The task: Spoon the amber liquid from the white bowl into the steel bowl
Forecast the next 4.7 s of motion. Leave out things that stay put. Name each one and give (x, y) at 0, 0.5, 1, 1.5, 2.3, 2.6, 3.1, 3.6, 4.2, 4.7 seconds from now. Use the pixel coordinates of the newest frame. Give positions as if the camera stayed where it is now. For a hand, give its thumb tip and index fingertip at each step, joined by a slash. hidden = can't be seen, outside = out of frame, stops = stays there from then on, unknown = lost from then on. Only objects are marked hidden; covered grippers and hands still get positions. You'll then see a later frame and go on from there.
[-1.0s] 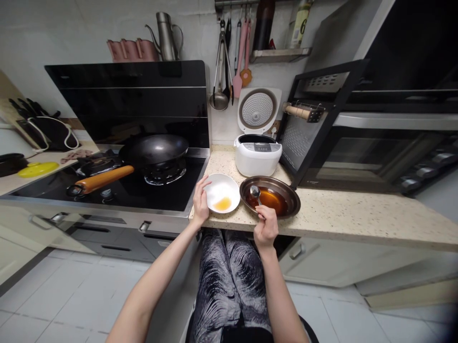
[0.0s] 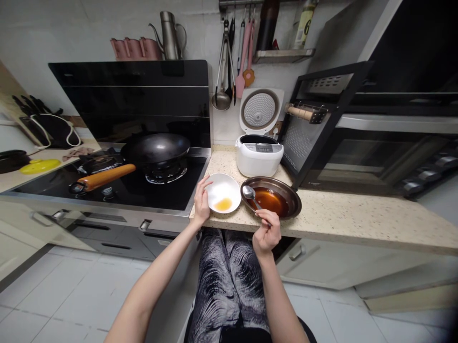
metal spoon: (254, 201) (237, 203) (229, 209) (230, 206) (264, 201) (262, 199) (260, 198) (239, 205) (234, 208) (225, 208)
right hand: (265, 219)/(259, 216) (246, 214)/(238, 211) (248, 211)/(242, 211) (253, 212)/(246, 211) (276, 212)/(271, 210) (266, 212)/(262, 209) (262, 216)/(253, 208) (249, 217)/(244, 215) (247, 213)/(241, 214) (246, 212)/(240, 214)

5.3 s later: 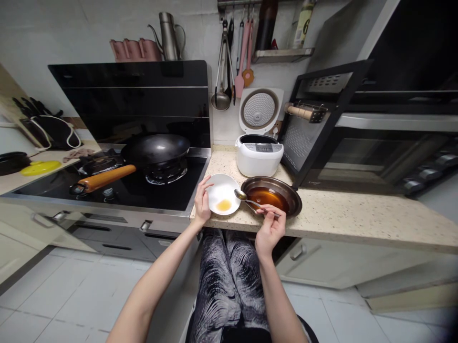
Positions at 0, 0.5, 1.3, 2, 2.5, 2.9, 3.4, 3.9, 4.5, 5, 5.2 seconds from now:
metal spoon: (250, 201) (262, 199) (257, 196) (237, 205) (233, 209) (227, 208) (249, 201) (260, 199) (258, 197) (246, 203) (236, 205)
right hand: (272, 211)/(267, 211) (275, 212)/(270, 211) (264, 215)/(256, 209) (245, 215)/(237, 211) (249, 210)/(244, 211) (248, 210)/(242, 211) (274, 211)/(268, 209) (268, 215)/(262, 209) (262, 216)/(255, 209) (260, 218)/(253, 215) (248, 216)/(241, 212)

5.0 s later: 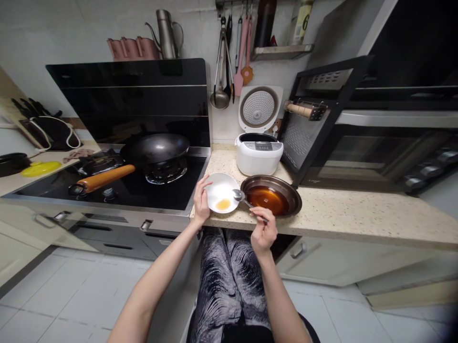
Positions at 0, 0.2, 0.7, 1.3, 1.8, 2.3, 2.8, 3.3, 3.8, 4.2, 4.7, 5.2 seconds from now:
metal spoon: (245, 202) (236, 205) (235, 206) (230, 205) (261, 197) (259, 196) (259, 196) (241, 202) (236, 205) (230, 209) (241, 199) (268, 196)
right hand: (260, 217)/(253, 214) (248, 215)/(241, 211) (249, 211)/(243, 211) (254, 209)/(248, 210) (279, 212)/(273, 209) (262, 215)/(255, 209) (265, 215)/(257, 208) (256, 215)/(249, 212) (246, 211)/(239, 209) (247, 209)/(242, 210) (266, 208)/(261, 207) (278, 212)/(272, 207)

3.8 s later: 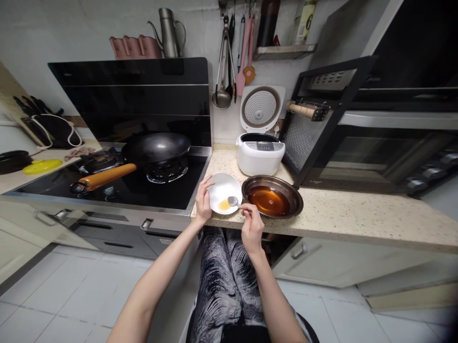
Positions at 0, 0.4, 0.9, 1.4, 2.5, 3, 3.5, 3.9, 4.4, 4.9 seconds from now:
metal spoon: (238, 205) (231, 208) (242, 199) (269, 196) (283, 189) (270, 186) (250, 182) (235, 181) (252, 171) (300, 186)
white bowl: (224, 193) (225, 194) (222, 192) (218, 191) (219, 190) (206, 196) (188, 202) (185, 204) (223, 207) (277, 208)
steel bowl: (273, 196) (273, 196) (273, 196) (273, 196) (274, 196) (262, 192) (243, 189) (228, 186) stops
left hand: (208, 191)/(216, 184) (208, 191)/(216, 185) (204, 188)/(211, 182) (200, 186)/(206, 181) (202, 189)/(203, 180) (189, 195)/(189, 184) (171, 201)/(172, 190) (168, 202)/(169, 192) (201, 202)/(203, 194) (251, 203)/(257, 196)
right hand: (247, 211)/(240, 209) (248, 209)/(243, 210) (268, 208)/(262, 207) (280, 213)/(273, 207) (307, 188)/(301, 189) (291, 182)/(286, 184) (270, 176)/(266, 179) (253, 174)/(249, 176) (268, 166)/(263, 170) (343, 184)/(335, 187)

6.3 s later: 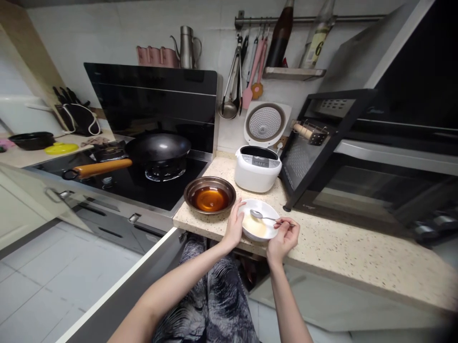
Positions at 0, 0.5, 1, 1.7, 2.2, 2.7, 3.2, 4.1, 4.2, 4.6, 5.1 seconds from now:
metal spoon: (264, 217) (262, 216) (256, 212) (250, 209) (253, 205) (213, 207) (209, 208) (215, 206) (217, 205) (229, 203) (247, 210)
white bowl: (259, 220) (246, 210) stops
steel bowl: (210, 196) (210, 196) (210, 196) (203, 198) stops
left hand: (243, 213)/(246, 205) (210, 214)/(217, 200) (197, 208)/(207, 200) (186, 216)/(196, 201) (184, 193)/(194, 192) (186, 194)/(195, 189) stops
right hand: (287, 220)/(282, 222) (287, 218)/(282, 220) (277, 213)/(273, 216) (267, 208)/(264, 209) (271, 213)/(268, 216) (225, 213)/(220, 216) (224, 214)/(219, 217) (231, 216)/(226, 218) (234, 216)/(228, 218) (248, 217)/(241, 218) (262, 224)/(255, 224)

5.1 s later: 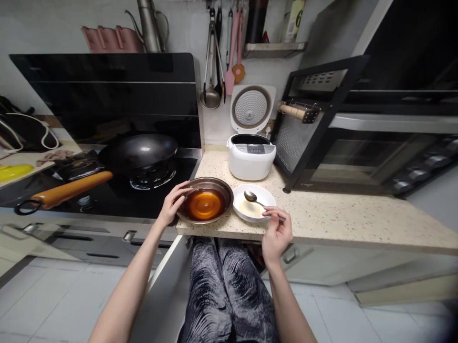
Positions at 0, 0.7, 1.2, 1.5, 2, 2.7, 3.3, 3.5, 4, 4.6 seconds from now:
metal spoon: (257, 202) (255, 205) (254, 202) (229, 205) (219, 206) (217, 208) (233, 201) (246, 200) (253, 202) (250, 204)
right hand: (276, 213)/(269, 215) (260, 222)/(252, 219) (263, 222)/(257, 220) (248, 217)/(241, 219) (233, 212)/(227, 214) (238, 212)/(231, 215) (257, 210)/(250, 212) (270, 210)/(263, 212) (267, 216)/(260, 216) (252, 225)/(244, 222)

